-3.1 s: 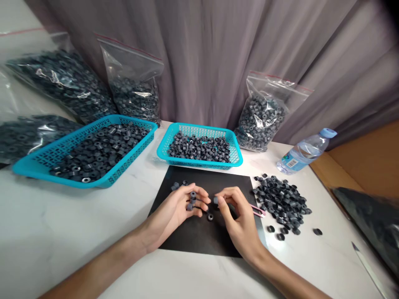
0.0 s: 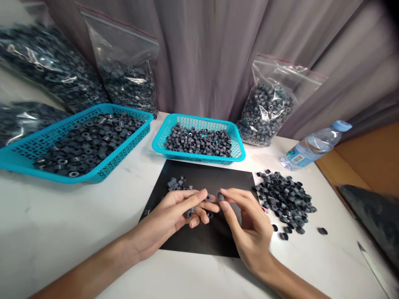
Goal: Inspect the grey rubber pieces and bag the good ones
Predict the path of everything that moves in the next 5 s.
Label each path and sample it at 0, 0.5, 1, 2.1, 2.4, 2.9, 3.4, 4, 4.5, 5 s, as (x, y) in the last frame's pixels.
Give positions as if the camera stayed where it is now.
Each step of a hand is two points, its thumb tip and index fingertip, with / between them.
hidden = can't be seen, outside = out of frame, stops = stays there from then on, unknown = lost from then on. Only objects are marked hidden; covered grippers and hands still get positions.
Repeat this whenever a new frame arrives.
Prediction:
pink thread snips: (266, 210) (266, 210) (266, 210) (266, 210) (266, 210) (266, 210) (238, 199) (231, 217) stops
grey rubber ring: hidden (204, 214) (209, 206) (211, 202) (212, 200) (212, 203) (212, 205) (216, 208) (219, 214) (219, 212)
handful of grey rubber rings: (189, 213) (191, 215) (192, 218) (192, 215) (196, 214) (197, 215) (194, 219) hidden hidden hidden
left hand: (209, 190)/(217, 201) (209, 195)/(215, 205) (206, 197)/(211, 201) (210, 199)/(220, 203) (207, 198)/(218, 204) (210, 196)/(218, 202) (211, 197)/(221, 203) (213, 202)/(222, 205) (218, 207)/(226, 209) (219, 208)/(225, 209)
right hand: (225, 207)/(223, 196) (215, 219)/(207, 208) (218, 208)/(209, 201) (218, 201)/(213, 198) (219, 202)/(214, 202) (229, 200)/(225, 188) (246, 202)/(243, 199) (239, 222)/(234, 203) stops

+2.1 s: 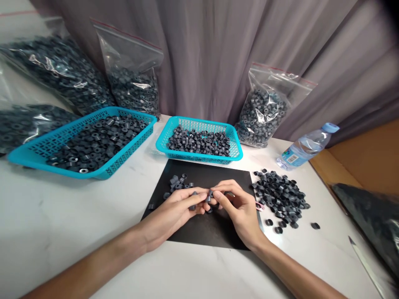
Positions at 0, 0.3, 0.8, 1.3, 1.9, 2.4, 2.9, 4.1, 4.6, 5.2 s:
pink thread snips: (259, 206) (259, 206) (259, 206) (235, 193) (227, 205) stops
grey rubber ring: (210, 196) (211, 194) (211, 196) (212, 197) (215, 200) (217, 205) stops
left hand: (210, 192)/(218, 197) (207, 192)/(217, 197) (209, 189)/(217, 195) (210, 190)/(219, 196) (212, 194)/(220, 198) (216, 199)/(224, 201) (218, 199)/(223, 202) (218, 201)/(222, 204) stops
right hand: (216, 194)/(212, 192) (218, 195)/(213, 196) (227, 193)/(223, 184) (243, 197)/(241, 195) (236, 215)/(231, 196) (237, 215)/(232, 198) (238, 214)/(234, 197) (239, 214)/(236, 197) stops

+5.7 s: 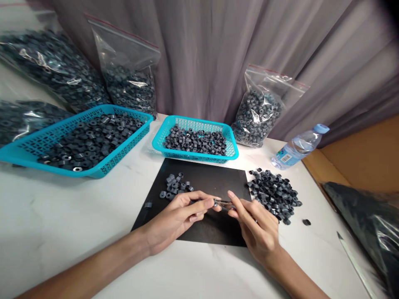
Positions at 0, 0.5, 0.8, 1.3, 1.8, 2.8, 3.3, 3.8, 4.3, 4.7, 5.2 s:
pink thread snips: (225, 204) (226, 205) (228, 207) (229, 206) (238, 200) (224, 188) (215, 189) (216, 189) (216, 189) (219, 189) (225, 191)
left hand: (213, 200)/(216, 201) (214, 201)/(216, 201) (214, 203)/(217, 203) (214, 203)/(218, 202) (214, 201)/(219, 201) (222, 176)/(207, 191) (287, 73)/(285, 60) (270, 89)/(269, 83) (270, 93)/(267, 89) (274, 77)/(270, 73) (222, 180)/(221, 178)
right hand: (235, 211)/(232, 195) (236, 211)/(233, 195) (237, 213)/(236, 197) (239, 214)/(239, 198) (245, 209)/(243, 193) (229, 194)/(222, 183) (216, 190)/(217, 182) unknown

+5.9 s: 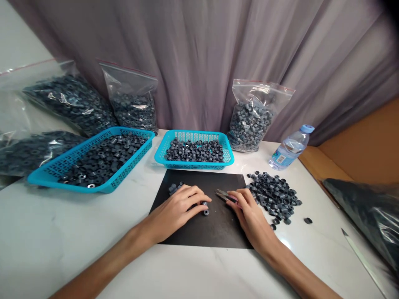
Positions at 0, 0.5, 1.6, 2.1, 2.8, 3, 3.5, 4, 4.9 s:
grey rubber ring: (206, 212) (206, 212) (217, 207) (218, 208) (219, 205) (217, 206) (215, 207) hidden hidden
grey rubber ring: hidden (196, 194) (210, 199) (212, 205) (211, 204) (211, 205) (209, 208) hidden hidden
grey rubber ring: hidden hidden hidden hidden hidden hidden hidden (206, 213) (216, 214)
left hand: (205, 208)/(215, 205) (198, 185)/(203, 183) (211, 204)/(214, 196) (215, 209)/(219, 204) (213, 208)/(215, 200) (212, 209)/(214, 199) (212, 212)/(217, 204) (203, 192)/(202, 195) (211, 207)/(218, 216)
right hand: (231, 201)/(226, 193) (228, 205)/(224, 197) (222, 212)/(219, 211) (221, 216)/(221, 207) (222, 211)/(222, 215) (222, 211)/(220, 214) (220, 211)/(217, 215) (210, 224)/(204, 210) (220, 217)/(215, 214)

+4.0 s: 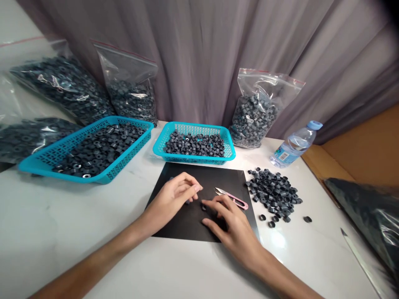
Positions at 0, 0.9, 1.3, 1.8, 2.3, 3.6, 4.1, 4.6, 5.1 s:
grey rubber ring: (204, 208) (214, 209) (211, 205) (211, 206) hidden hidden hidden hidden hidden
left hand: (202, 187)/(201, 189) (210, 203)/(217, 211) (208, 201)/(215, 202) (209, 200)/(217, 202) (190, 175)/(191, 175) (198, 188)/(202, 199) (197, 190)/(203, 193) (199, 192)/(206, 192) (203, 192)/(206, 193)
right hand: (208, 218)/(202, 204) (219, 213)/(213, 209) (219, 210)/(209, 200) (221, 207)/(214, 193) (208, 215)/(202, 202) (206, 198)/(203, 187) (207, 198)/(204, 188) (209, 198)/(205, 194) (211, 195)/(209, 194)

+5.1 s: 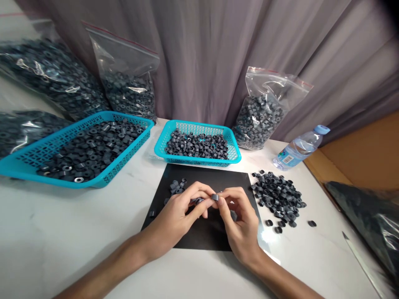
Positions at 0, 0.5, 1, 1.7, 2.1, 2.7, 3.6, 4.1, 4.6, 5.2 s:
grey rubber ring: hidden hidden hidden hidden (200, 193) (203, 196) (209, 187) (211, 190) (211, 190) (207, 195)
left hand: (214, 199)/(216, 199) (209, 198)/(212, 199) (186, 174)/(189, 180) (194, 191)/(194, 190) (201, 196)/(200, 193) (205, 199)/(205, 197) (200, 185)/(198, 194) (199, 183)/(206, 191) (198, 183)/(211, 187) (200, 193)/(210, 183)
right hand: (221, 201)/(218, 200) (215, 205)/(213, 201) (289, 182)/(286, 185) (199, 200)/(197, 196) (211, 191)/(205, 189) (208, 194)/(205, 199) (214, 192)/(210, 185) (214, 195)/(211, 187) (215, 193)/(212, 187) (211, 201)/(210, 196)

